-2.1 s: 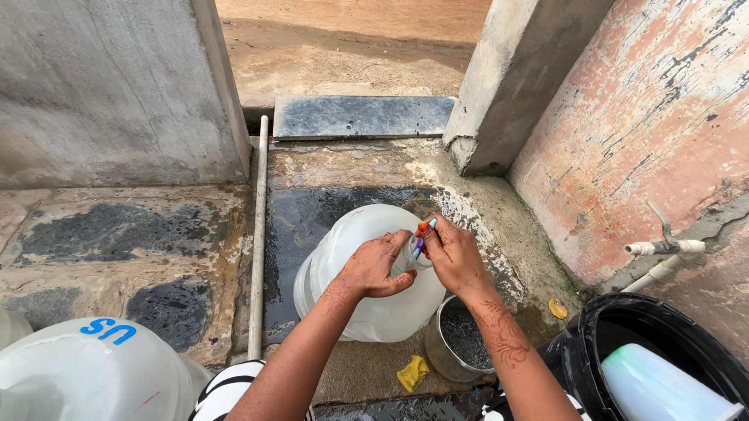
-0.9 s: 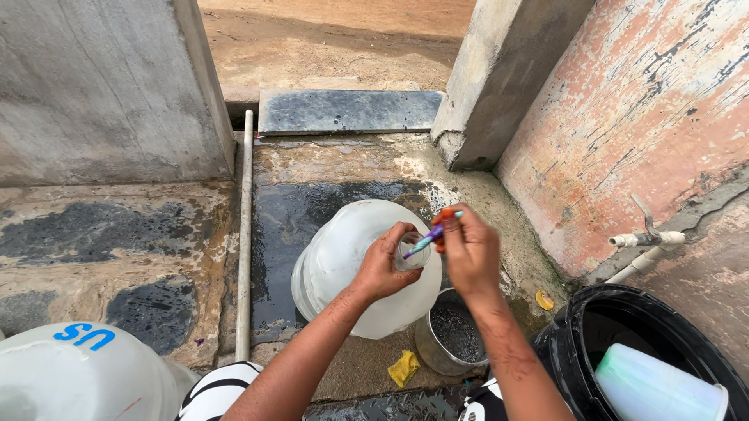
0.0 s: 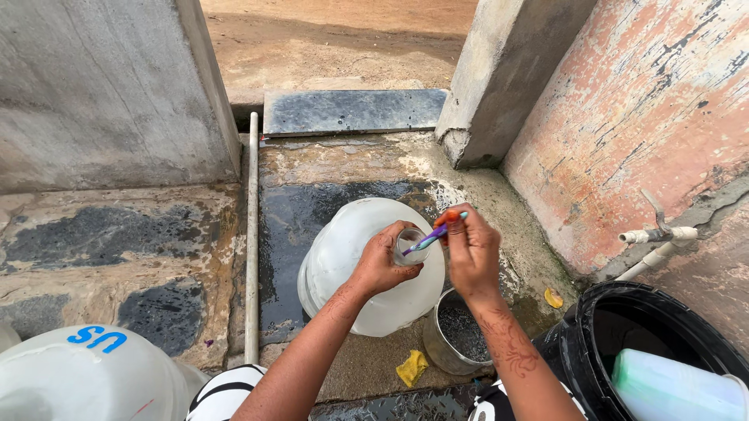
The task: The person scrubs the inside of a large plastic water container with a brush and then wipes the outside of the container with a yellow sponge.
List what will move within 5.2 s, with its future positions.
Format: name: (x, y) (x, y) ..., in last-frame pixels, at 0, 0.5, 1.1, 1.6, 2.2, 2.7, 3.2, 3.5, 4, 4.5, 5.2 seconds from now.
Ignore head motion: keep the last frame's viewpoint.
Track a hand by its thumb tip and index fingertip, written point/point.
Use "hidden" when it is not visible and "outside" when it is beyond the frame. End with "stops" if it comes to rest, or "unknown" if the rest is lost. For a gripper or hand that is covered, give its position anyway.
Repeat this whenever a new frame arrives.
purple and teal toothbrush: (424, 243) (415, 250) (414, 245) (437, 238) (409, 258) (438, 235) (443, 232) (404, 253) (407, 251) (413, 249) (405, 256)
left hand: (419, 268)/(415, 232) (420, 267)/(414, 231) (424, 267)/(414, 224) (417, 289)/(415, 239) (419, 286)/(405, 242) (420, 277)/(408, 240) (418, 281)/(419, 238) (420, 276)/(420, 232) (416, 281)/(418, 231) (412, 281)/(418, 233) (427, 283)/(412, 224)
right hand: (451, 213)/(439, 227) (440, 216)/(429, 229) (429, 214)/(420, 229) (471, 202)/(459, 214) (437, 222)/(434, 236) (468, 203)/(454, 217) (477, 189)/(464, 205) (417, 218)/(412, 232) (419, 217)/(414, 234) (431, 221)/(421, 227) (414, 223)/(412, 236)

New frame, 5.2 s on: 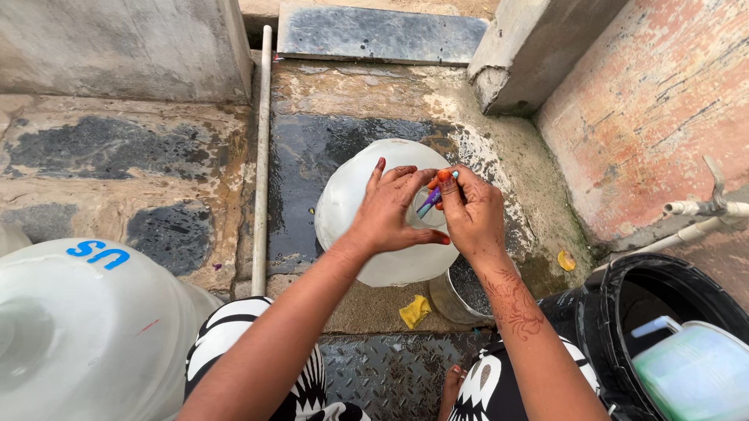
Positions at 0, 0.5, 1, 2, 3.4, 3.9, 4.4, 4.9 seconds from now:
purple and teal toothbrush: (425, 208) (426, 202) (440, 198) (480, 197) (428, 206) stops
left hand: (443, 240)/(436, 173) (424, 238)/(439, 176) (417, 237)/(433, 184) (416, 240)/(431, 180) (423, 233)/(438, 178) stops
right hand: (441, 172)/(435, 187) (457, 171)/(441, 185) (495, 164)/(474, 178) (548, 155)/(522, 175) (442, 183)/(439, 178) (442, 182)/(435, 184) (443, 188)/(439, 184) (447, 184)/(438, 187)

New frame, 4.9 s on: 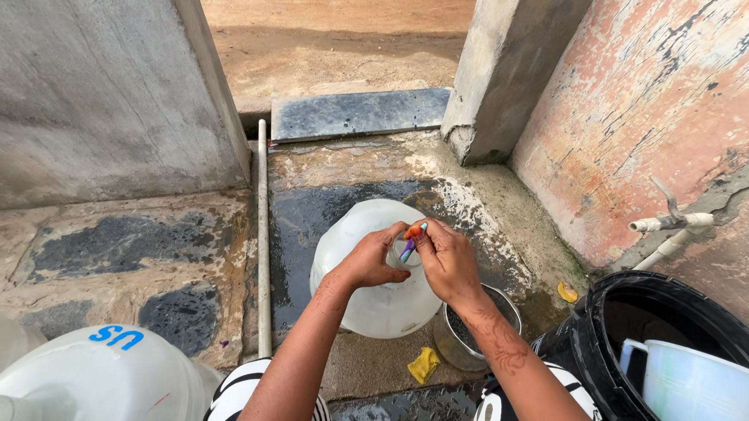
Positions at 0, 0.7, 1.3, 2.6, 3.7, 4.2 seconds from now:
purple and teal toothbrush: (406, 254) (416, 245) (419, 249) (410, 244) (414, 241) (415, 247)
left hand: (407, 277)/(411, 233) (403, 280)/(413, 235) (431, 273)/(422, 226) (417, 274)/(412, 229) (418, 270)/(413, 226) (425, 274)/(414, 215)
right hand: (417, 232)/(411, 236) (437, 217)/(425, 229) (433, 225)/(425, 234) (426, 218)/(418, 224) (423, 213)/(417, 224) (421, 218)/(420, 224)

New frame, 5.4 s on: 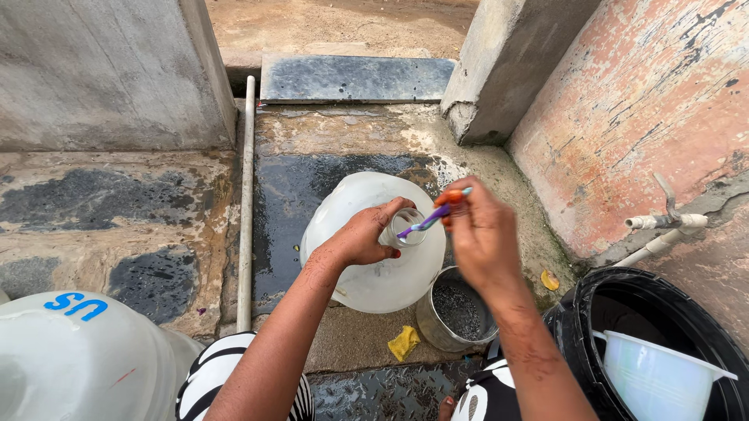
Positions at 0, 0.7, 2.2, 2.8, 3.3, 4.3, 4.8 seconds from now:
purple and teal toothbrush: (428, 221) (406, 232) (407, 228) (421, 222) (434, 212) (427, 217) (424, 221)
right hand: (455, 199)/(442, 208) (416, 205)/(412, 204) (419, 201)/(414, 215) (445, 190)/(435, 203) (467, 185)/(454, 193) (454, 190)/(443, 203) (456, 190)/(440, 206)

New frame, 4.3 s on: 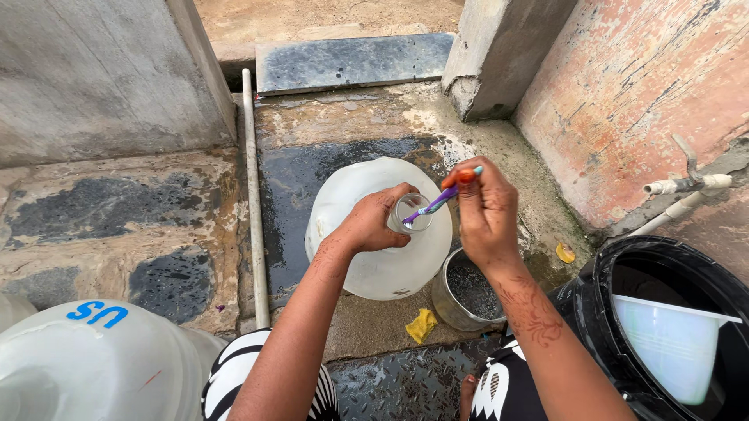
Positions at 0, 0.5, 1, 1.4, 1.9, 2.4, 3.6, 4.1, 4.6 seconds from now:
purple and teal toothbrush: (435, 203) (433, 208) (429, 208) (411, 209) (409, 206) (417, 200) (462, 195) (455, 201) (434, 206)
left hand: (406, 243)/(418, 195) (404, 246)/(419, 197) (404, 246)/(418, 197) (434, 238)/(408, 177) (415, 231)/(407, 181) (428, 240)/(401, 177) (427, 242)/(425, 189) (425, 243)/(417, 192) (427, 249)/(417, 200)
right hand: (463, 173)/(451, 188) (464, 172)/(449, 190) (453, 174)/(441, 193) (418, 180)/(413, 194) (424, 183)/(414, 194) (434, 170)/(423, 187) (507, 151)/(486, 170) (490, 166)/(471, 183) (449, 170)/(438, 187)

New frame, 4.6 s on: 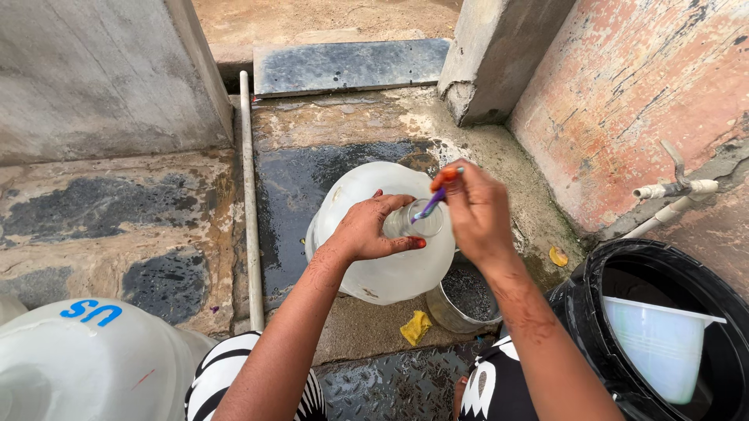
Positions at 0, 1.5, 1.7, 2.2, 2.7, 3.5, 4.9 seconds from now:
purple and teal toothbrush: (431, 206) (436, 200) (406, 215) (405, 215) (404, 216) (435, 207) (408, 218)
large translucent plastic water container: (380, 233) (371, 231) (371, 231) (370, 229) (369, 230) (369, 236) (361, 238)
left hand: (423, 248)/(414, 201) (401, 248)/(407, 201) (403, 247)/(407, 197) (402, 245)/(404, 195) (403, 246)/(406, 198) (402, 255)/(412, 210) (416, 253)/(411, 196)
right hand: (446, 170)/(434, 187) (481, 164)/(458, 178) (420, 185)/(410, 197) (417, 186)/(408, 194) (416, 187)/(407, 192) (463, 170)/(449, 187) (422, 190)/(413, 204)

